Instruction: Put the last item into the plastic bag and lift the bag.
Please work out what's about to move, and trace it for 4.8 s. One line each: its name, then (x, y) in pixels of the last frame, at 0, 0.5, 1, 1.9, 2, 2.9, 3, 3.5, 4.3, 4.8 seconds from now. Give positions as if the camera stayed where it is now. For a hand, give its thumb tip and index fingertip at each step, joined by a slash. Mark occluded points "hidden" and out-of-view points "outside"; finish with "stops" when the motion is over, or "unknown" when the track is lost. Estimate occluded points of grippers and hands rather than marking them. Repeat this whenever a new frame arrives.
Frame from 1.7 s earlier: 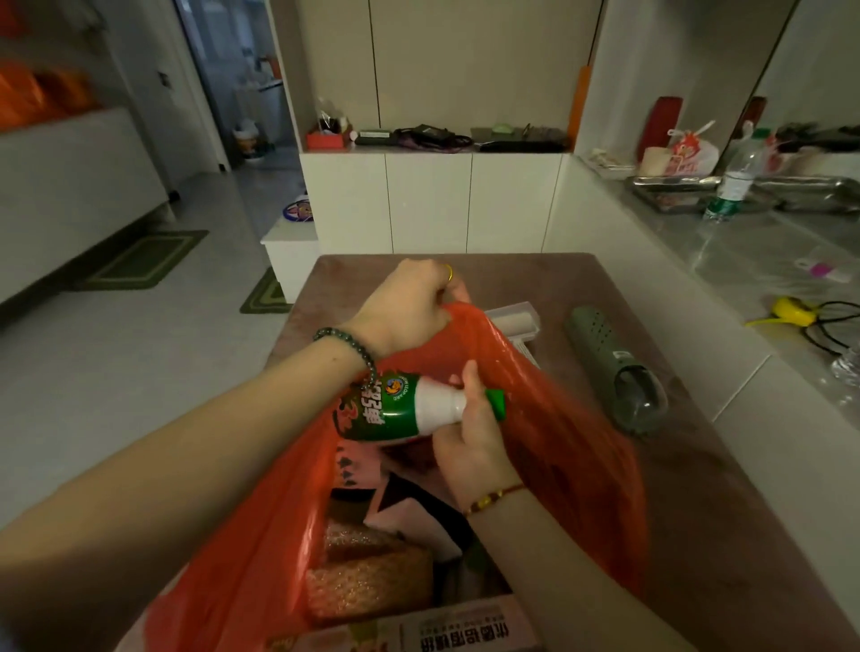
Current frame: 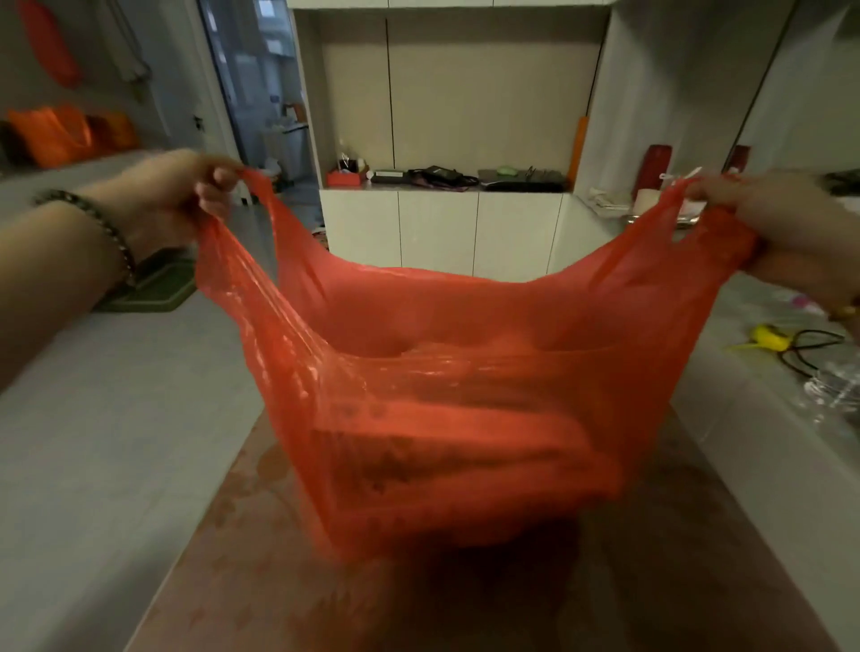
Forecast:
red plastic bag: (464, 403) (448, 476) (440, 503) (440, 503) (440, 503) (440, 503) (440, 503) (440, 503) (440, 503) (438, 495)
green and white cleaner bottle: hidden (407, 382) hidden hidden hidden hidden (385, 376) stops
light blue mug: hidden (417, 323) (417, 323) (411, 318) (413, 307) (346, 348) (320, 333) (318, 345) (380, 417) (363, 428)
white lint roller with clear cover: (507, 346) (507, 346) (507, 346) (507, 346) (507, 346) (478, 212) (445, 238) (442, 347) (494, 348) (429, 390)
right hand: (700, 173)/(690, 184) (647, 360)/(640, 377) (535, 232)/(517, 229) (403, 329)/(418, 305) (415, 320)/(420, 295) (466, 258)/(459, 270) (422, 279)/(417, 293) (465, 400)/(460, 392) (502, 398)/(501, 401) (473, 424)/(471, 409)

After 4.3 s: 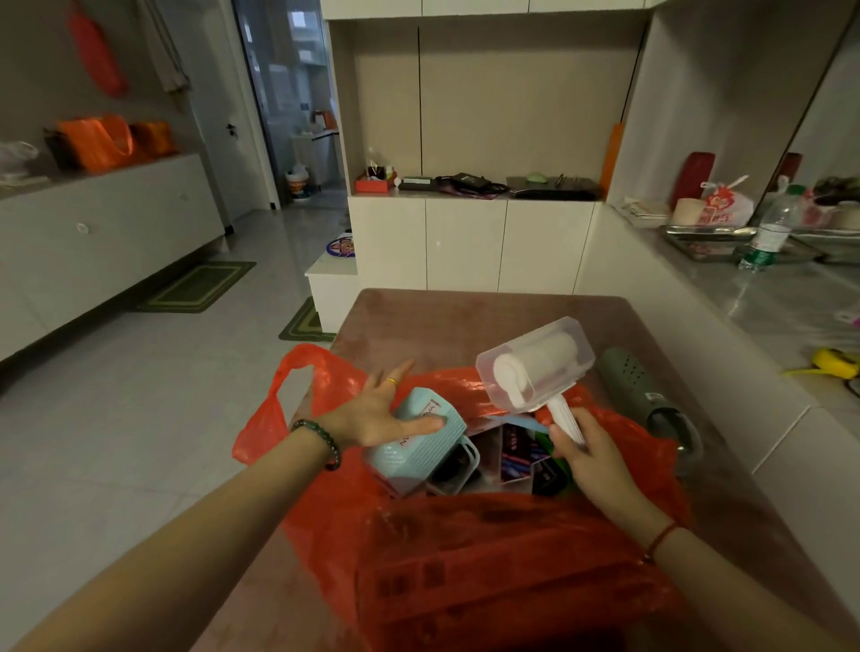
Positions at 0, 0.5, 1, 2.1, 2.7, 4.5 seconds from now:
red plastic bag: (470, 518) (464, 511) (465, 513) (413, 481) (413, 481) (491, 459)
light blue mug: (419, 441) (403, 454) (403, 454) (403, 454) (403, 454) (380, 418)
white lint roller with clear cover: (537, 368) (468, 412) (455, 395) (443, 399) (443, 399) (455, 390)
green perforated holder with clear lid: (645, 399) (645, 399) (645, 399) (658, 377) (536, 262) (484, 438)
left hand: (447, 419)/(415, 361) (368, 325)/(356, 346) (404, 327)/(377, 347) (665, 389)/(626, 378) (562, 295)/(525, 288) (300, 263)/(305, 276)
right hand: (547, 424)/(547, 427) (518, 452)/(513, 434) (496, 463)/(496, 450) (639, 425)/(680, 404) (644, 387)/(657, 343) (696, 239)/(707, 242)

